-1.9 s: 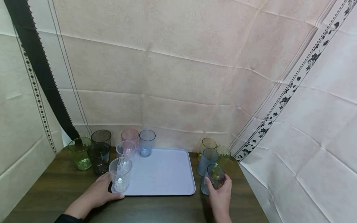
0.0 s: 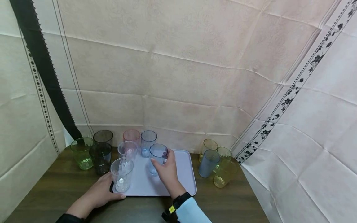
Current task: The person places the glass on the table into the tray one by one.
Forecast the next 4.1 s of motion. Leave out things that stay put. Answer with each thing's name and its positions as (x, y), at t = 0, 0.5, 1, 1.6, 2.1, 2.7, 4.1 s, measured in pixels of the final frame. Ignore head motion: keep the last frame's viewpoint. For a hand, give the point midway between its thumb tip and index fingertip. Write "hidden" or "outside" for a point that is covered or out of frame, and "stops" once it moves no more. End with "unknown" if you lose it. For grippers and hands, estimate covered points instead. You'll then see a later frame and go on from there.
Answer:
clear blue glass: (157, 159) (149, 155) (147, 156) stops
right hand: (157, 153) (148, 149) (146, 150) (145, 152) (146, 152) (151, 155) (222, 174)

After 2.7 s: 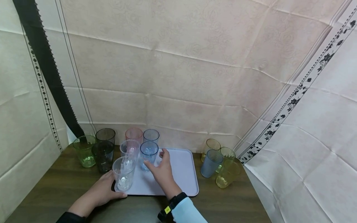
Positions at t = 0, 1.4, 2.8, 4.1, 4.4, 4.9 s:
yellow glass: (228, 174) (228, 174) (227, 177) (168, 172) (157, 172) (148, 173)
right hand: (153, 154) (225, 175) (229, 172) (169, 167) (156, 166) (147, 166)

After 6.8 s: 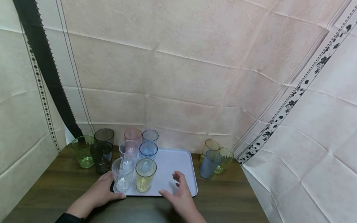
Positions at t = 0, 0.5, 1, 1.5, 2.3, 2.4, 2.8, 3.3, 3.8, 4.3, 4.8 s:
frosted blue glass: (210, 164) (210, 164) (210, 164) (211, 162) (209, 163) (208, 163) (196, 160) (176, 152) (168, 147) (166, 146) (165, 145)
right hand: (165, 180) (187, 180) (212, 168) (211, 160) (209, 161) (208, 161) (196, 157) (176, 149) (169, 142) (167, 141) (165, 141)

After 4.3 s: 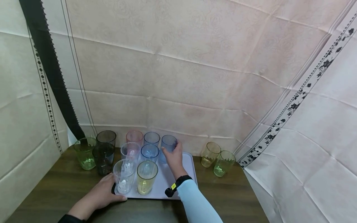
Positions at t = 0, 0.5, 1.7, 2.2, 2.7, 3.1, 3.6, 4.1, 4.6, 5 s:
light green glass: (224, 164) (224, 164) (224, 164) (224, 164) (224, 164) (226, 165) (226, 164) (222, 170) (204, 169) (186, 165)
right hand: (168, 144) (167, 144) (187, 166) (202, 180) (222, 171) (229, 160) (227, 160) (222, 165) (205, 164) (186, 160)

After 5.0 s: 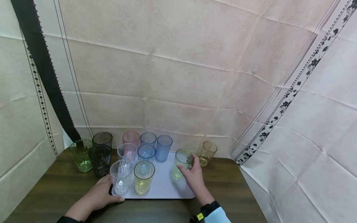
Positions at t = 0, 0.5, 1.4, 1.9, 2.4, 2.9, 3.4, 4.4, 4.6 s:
light green glass: (182, 164) (167, 162) (164, 161) stops
right hand: (183, 159) (167, 157) (164, 156) (168, 159) (183, 171) (198, 166) (211, 150) (208, 148) (206, 150)

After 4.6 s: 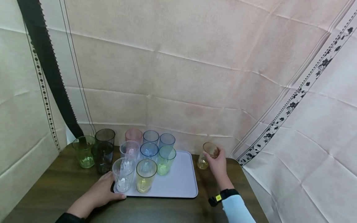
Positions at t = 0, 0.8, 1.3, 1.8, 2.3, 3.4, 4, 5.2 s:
yellow glass: (208, 155) (190, 171) (172, 175) (168, 177) stops
right hand: (209, 150) (191, 164) (173, 169) (168, 170) (167, 170) (188, 173) (193, 179) (200, 182)

